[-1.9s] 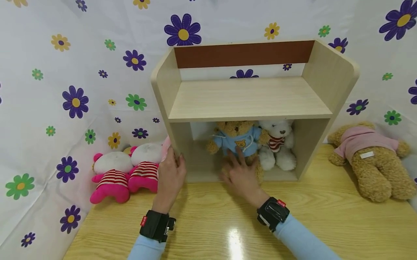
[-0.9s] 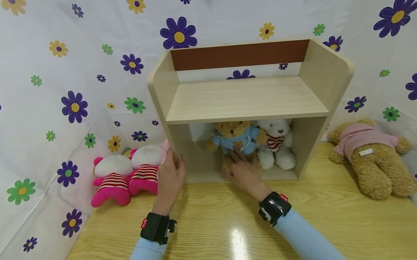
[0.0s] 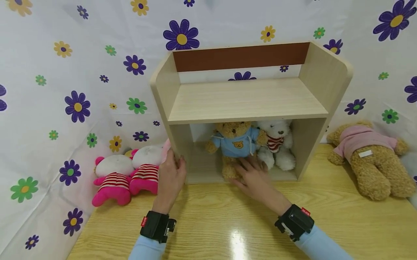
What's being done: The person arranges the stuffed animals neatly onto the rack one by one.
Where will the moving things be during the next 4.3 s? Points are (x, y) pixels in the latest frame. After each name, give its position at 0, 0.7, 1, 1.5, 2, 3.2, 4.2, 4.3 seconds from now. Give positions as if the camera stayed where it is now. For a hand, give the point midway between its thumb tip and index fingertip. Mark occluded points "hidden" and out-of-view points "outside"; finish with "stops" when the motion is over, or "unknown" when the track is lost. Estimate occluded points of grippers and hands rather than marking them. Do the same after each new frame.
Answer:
right hand: (224, 169) (257, 175) (298, 173) (369, 160) (367, 169) (357, 179) (369, 178) (369, 177)

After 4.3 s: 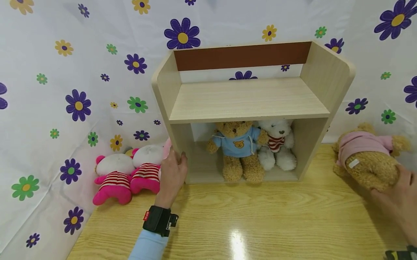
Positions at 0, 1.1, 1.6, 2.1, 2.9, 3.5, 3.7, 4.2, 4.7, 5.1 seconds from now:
brown teddy bear in pink hoodie: (367, 157) (352, 155) (343, 158) (342, 160) (355, 163) (351, 172) (351, 172) (352, 171) (355, 169) (352, 172)
right hand: (370, 176) (359, 174) (344, 169) (338, 179) (339, 184) (335, 187) (333, 188) (335, 187) (343, 183) (350, 166)

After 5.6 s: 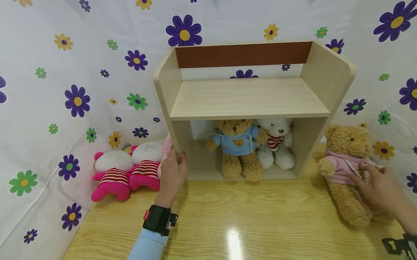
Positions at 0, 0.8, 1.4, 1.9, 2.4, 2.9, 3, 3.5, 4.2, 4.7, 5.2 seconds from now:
brown teddy bear in pink hoodie: (349, 171) (347, 170) (346, 170) (344, 170) (343, 171) (344, 171) (344, 171) (342, 171) (333, 178) (327, 184) (292, 185)
left hand: (179, 148) (178, 148) (178, 149) (178, 148) (178, 148) (178, 148) (178, 145) (176, 135) stops
right hand: (342, 168) (331, 163) (333, 163) (327, 162) (330, 158) (333, 162) (334, 162) (330, 165) (322, 175) (316, 181) (286, 181)

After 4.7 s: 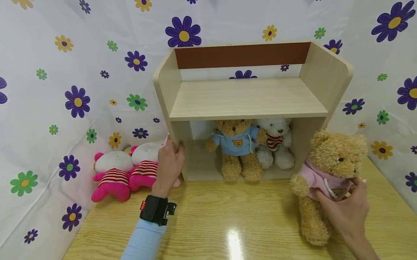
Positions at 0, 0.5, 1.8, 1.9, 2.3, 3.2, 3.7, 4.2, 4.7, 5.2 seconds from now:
brown teddy bear in pink hoodie: (326, 183) (291, 184) (213, 154) (215, 153) (205, 147) (200, 143) (202, 142) stops
right hand: (315, 180) (285, 181) (209, 149) (212, 149) (201, 144) (196, 138) (199, 143) (196, 157) (191, 162) (189, 165)

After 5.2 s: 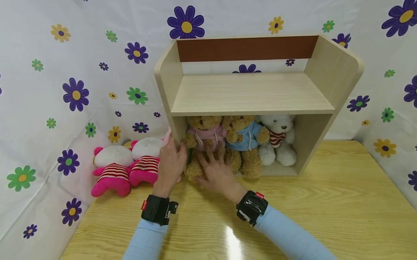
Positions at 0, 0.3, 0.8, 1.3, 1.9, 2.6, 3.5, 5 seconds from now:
left hand: (177, 135) (178, 134) (177, 135) (177, 134) (177, 135) (177, 135) (178, 136) (170, 154)
right hand: (190, 161) (190, 158) (191, 153) (191, 151) (191, 149) (201, 156) (288, 141) (298, 142)

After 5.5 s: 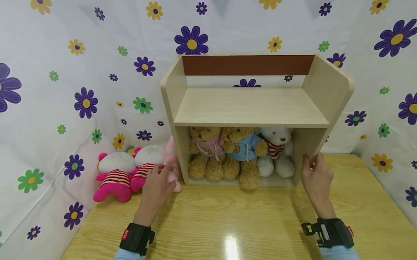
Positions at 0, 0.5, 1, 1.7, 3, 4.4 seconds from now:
light pink big-eyed frog plush: (171, 160) (167, 172) (166, 172) (166, 170) (166, 169) (160, 160)
left hand: (169, 172) (157, 182) (159, 184) (166, 179) (168, 171) (160, 168)

